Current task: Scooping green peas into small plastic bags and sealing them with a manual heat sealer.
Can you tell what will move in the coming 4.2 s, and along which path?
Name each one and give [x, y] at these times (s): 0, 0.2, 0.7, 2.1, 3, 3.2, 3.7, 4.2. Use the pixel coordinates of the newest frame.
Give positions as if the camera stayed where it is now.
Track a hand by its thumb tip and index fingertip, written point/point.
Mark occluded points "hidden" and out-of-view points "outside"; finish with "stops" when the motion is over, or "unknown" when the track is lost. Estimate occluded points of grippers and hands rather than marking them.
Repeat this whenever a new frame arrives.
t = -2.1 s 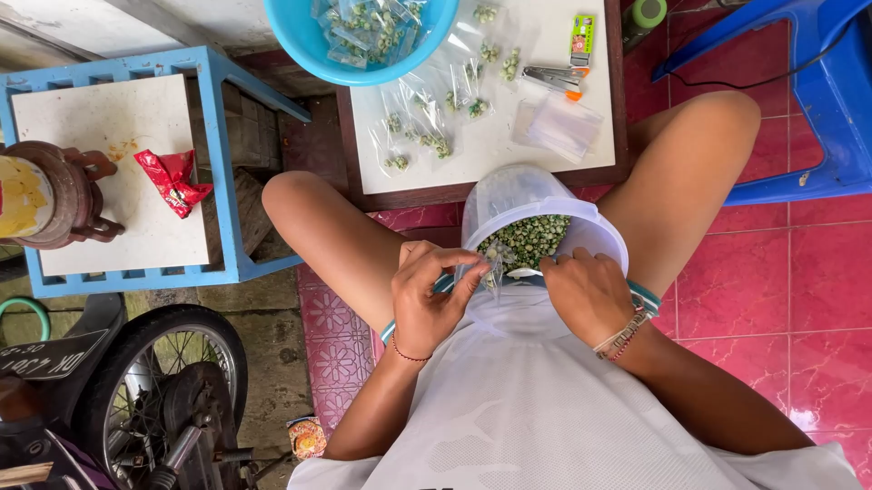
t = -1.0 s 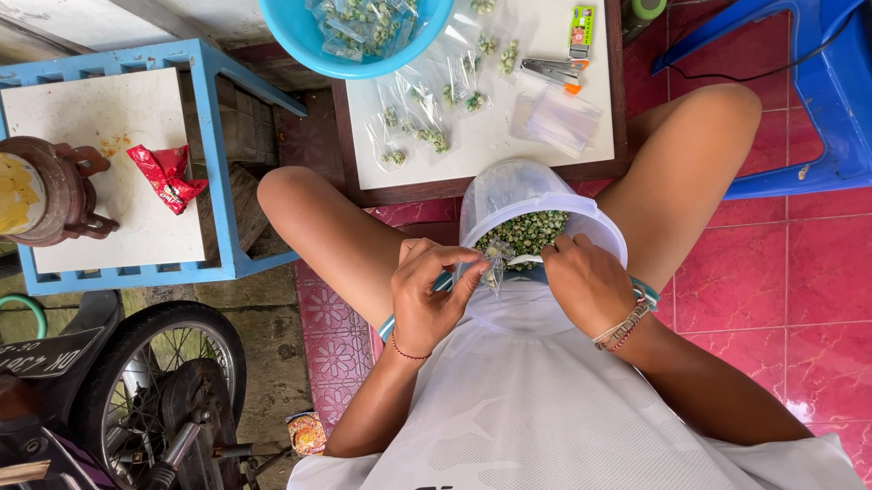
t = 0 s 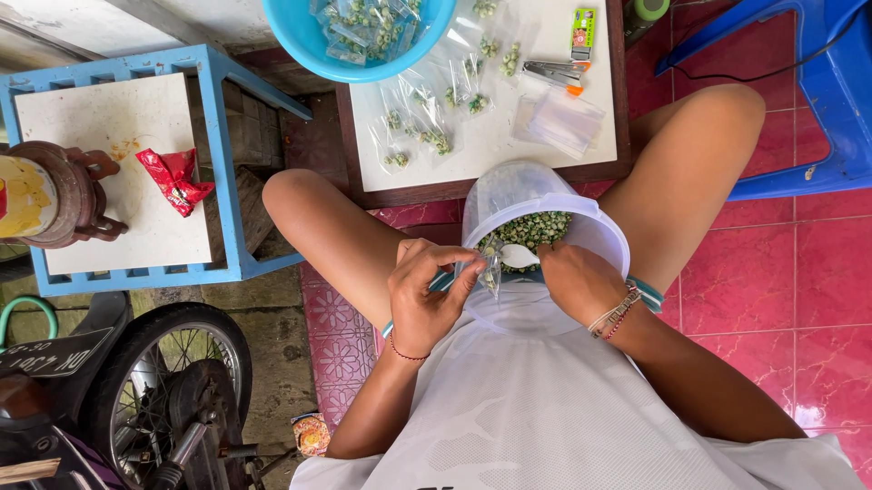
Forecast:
white plastic spoon: [523, 256] [521, 258] [520, 257] [511, 267] [576, 269] [572, 255] [543, 257] [582, 237]
small clear plastic bag: [489, 271] [489, 269] [490, 270] [490, 271] [506, 269] [506, 275] [505, 278] [498, 275]
left hand: [484, 261]/[475, 254] [485, 260]/[476, 254] [485, 262]/[476, 254] [489, 264]/[476, 255] [505, 272]/[490, 267] [507, 273]/[496, 267] [508, 273]/[496, 267] [496, 270]/[492, 263]
right hand: [556, 269]/[553, 267] [555, 269]/[549, 266] [556, 272]/[549, 265] [531, 270]/[530, 269] [623, 280]/[615, 275] [621, 267]/[615, 263] [592, 261]/[596, 267] [632, 254]/[619, 249]

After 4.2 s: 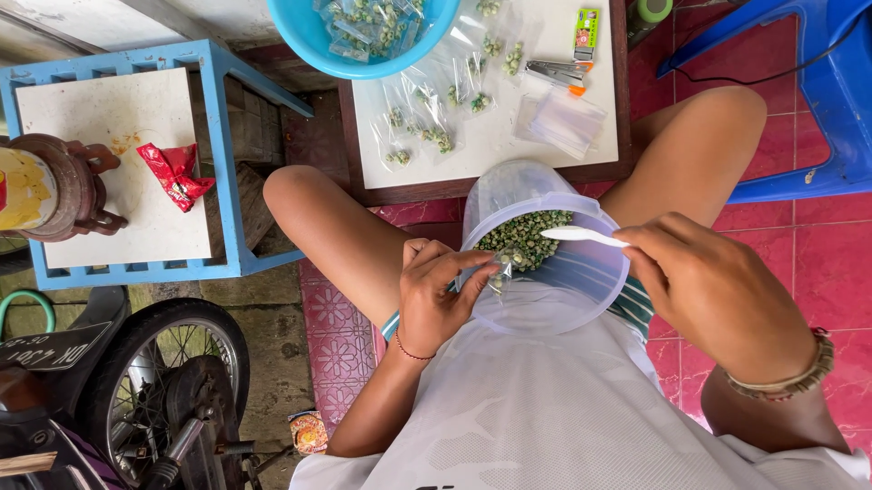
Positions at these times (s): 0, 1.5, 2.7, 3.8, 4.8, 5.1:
white plastic spoon: [583, 234] [529, 242] [537, 258] [537, 254] [550, 283] [542, 288]
left hand: [497, 266]/[492, 259] [486, 264]/[477, 261] [497, 265]/[486, 261] [505, 269]/[498, 259] [518, 279]/[513, 251] [528, 290]/[523, 254]
right hand: [633, 252]/[619, 247] [560, 260]/[559, 264] [583, 279]/[574, 277] [610, 278]/[580, 268] [547, 295]/[547, 271] [558, 288]/[558, 281]

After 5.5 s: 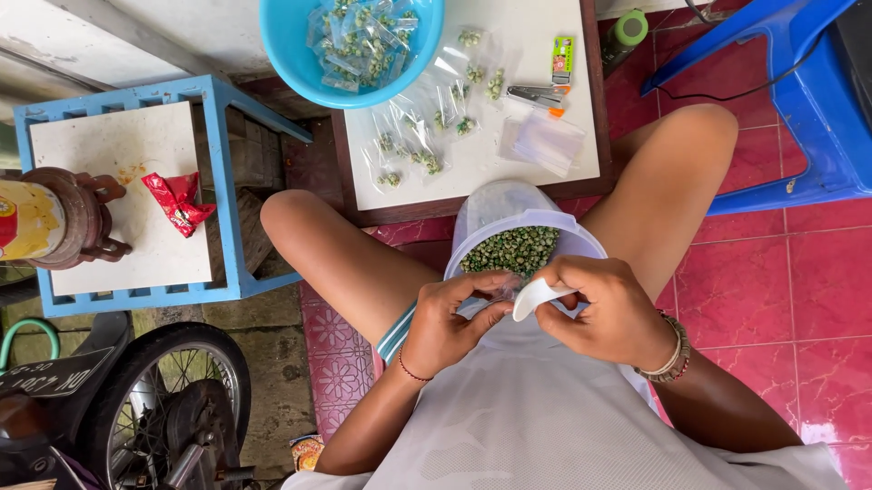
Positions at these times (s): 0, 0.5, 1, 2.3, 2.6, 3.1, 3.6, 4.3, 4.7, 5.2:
white plastic spoon: [540, 294] [525, 286] [570, 253] [496, 286] [494, 295] [494, 297] [507, 260] [499, 251] [504, 245] hidden
small clear plastic bag: [508, 290] [488, 293] [498, 280] [458, 148] stops
small clear plastic bag: hidden hidden hidden hidden hidden [553, 139] [516, 119] [402, 247] [406, 241] [426, 258]
left hand: [514, 303]/[509, 271] [507, 296]/[511, 269] [491, 293]/[489, 272] [439, 156]/[426, 138] [487, 149]/[495, 142] [549, 152]/[545, 150] [496, 109]/[511, 100] [397, 248]/[397, 237] [415, 250]/[396, 231] [435, 271]/[412, 259]
right hand: [541, 302]/[541, 298] [525, 287]/[532, 286] [553, 265]/[565, 280] [541, 306]/[527, 294] [539, 310]/[523, 300] [541, 312]/[525, 302] [548, 290]/[532, 272] [536, 271]/[526, 258] [527, 263]/[518, 252] [512, 255]/[513, 259]

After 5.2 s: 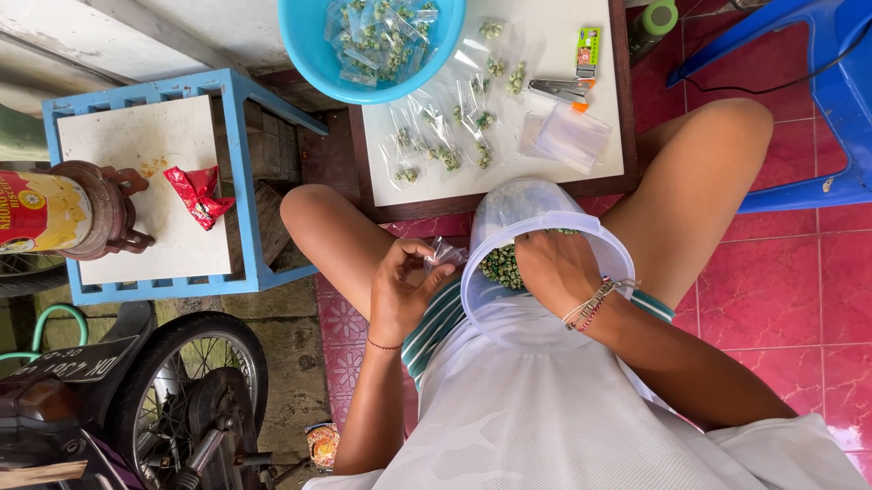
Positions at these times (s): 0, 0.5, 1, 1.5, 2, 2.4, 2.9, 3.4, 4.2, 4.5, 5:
small clear plastic bag: [444, 255] [449, 262] [446, 262] [457, 270] [466, 267] [458, 274] [463, 280] [462, 280] [459, 268] [462, 268] [464, 279]
left hand: [453, 268]/[430, 255] [451, 279]/[438, 264] [434, 268]/[430, 250] [465, 292]/[443, 276] [463, 286]/[460, 283] [462, 286]/[449, 275] [463, 288]/[447, 290] [464, 286]/[446, 291] [459, 284]/[446, 288] [461, 282]/[453, 284] [465, 287]/[451, 282]
right hand: [532, 253]/[533, 257] [523, 237]/[521, 251] [515, 236]/[524, 246] [535, 252]/[528, 242] [536, 249]/[532, 246] [533, 251]/[532, 254] [531, 250]/[530, 248] [532, 258]/[527, 253] [531, 242]/[525, 240] [529, 235]/[526, 239] [535, 247]/[520, 238]

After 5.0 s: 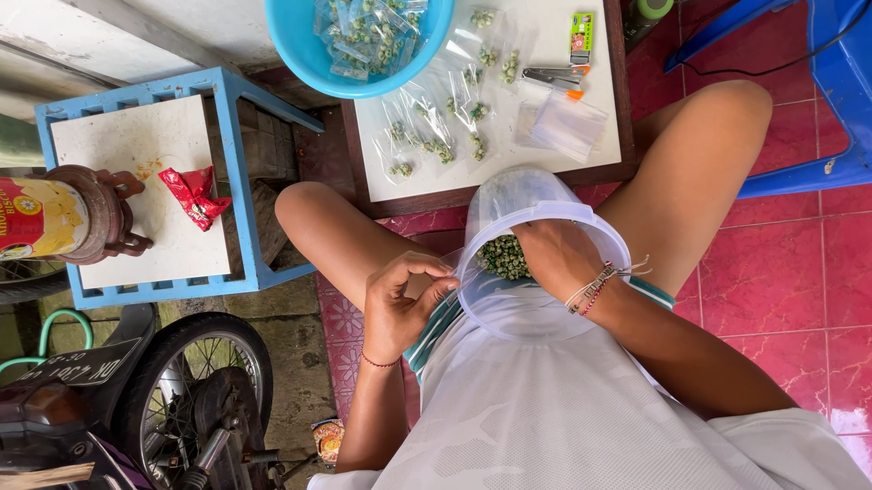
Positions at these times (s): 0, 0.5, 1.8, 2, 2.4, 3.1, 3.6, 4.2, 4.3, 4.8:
white plastic spoon: hidden [501, 243] [548, 269] [545, 272] [570, 236] [515, 255] [528, 253] [518, 241] [519, 238] [512, 237]
small clear plastic bag: [459, 272] [460, 274] [496, 287] [501, 289] [485, 290] [471, 283] [477, 285] [478, 291] stops
left hand: [461, 280]/[446, 275] [462, 284]/[445, 277] [499, 298]/[486, 291] [500, 299]/[488, 292] [481, 289]/[467, 282] [462, 283]/[450, 283] [471, 288]/[461, 286] stops
right hand: [532, 238]/[517, 230] [552, 259]/[527, 240] [627, 285]/[585, 251] [620, 287]/[580, 257] [646, 274]/[602, 237] [556, 273]/[541, 265] [565, 267]/[555, 264] [554, 260]/[546, 254] [556, 255]/[547, 251] [546, 252]/[533, 248]

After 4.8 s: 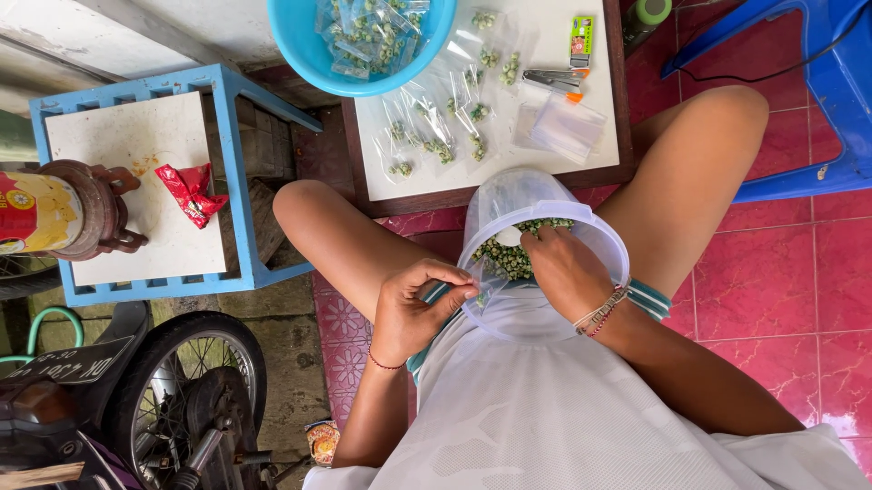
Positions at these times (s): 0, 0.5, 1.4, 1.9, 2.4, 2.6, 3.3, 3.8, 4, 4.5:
white plastic spoon: [511, 237] [520, 227] [518, 228] [518, 232] [515, 242] [521, 236] [517, 238] [521, 254] stops

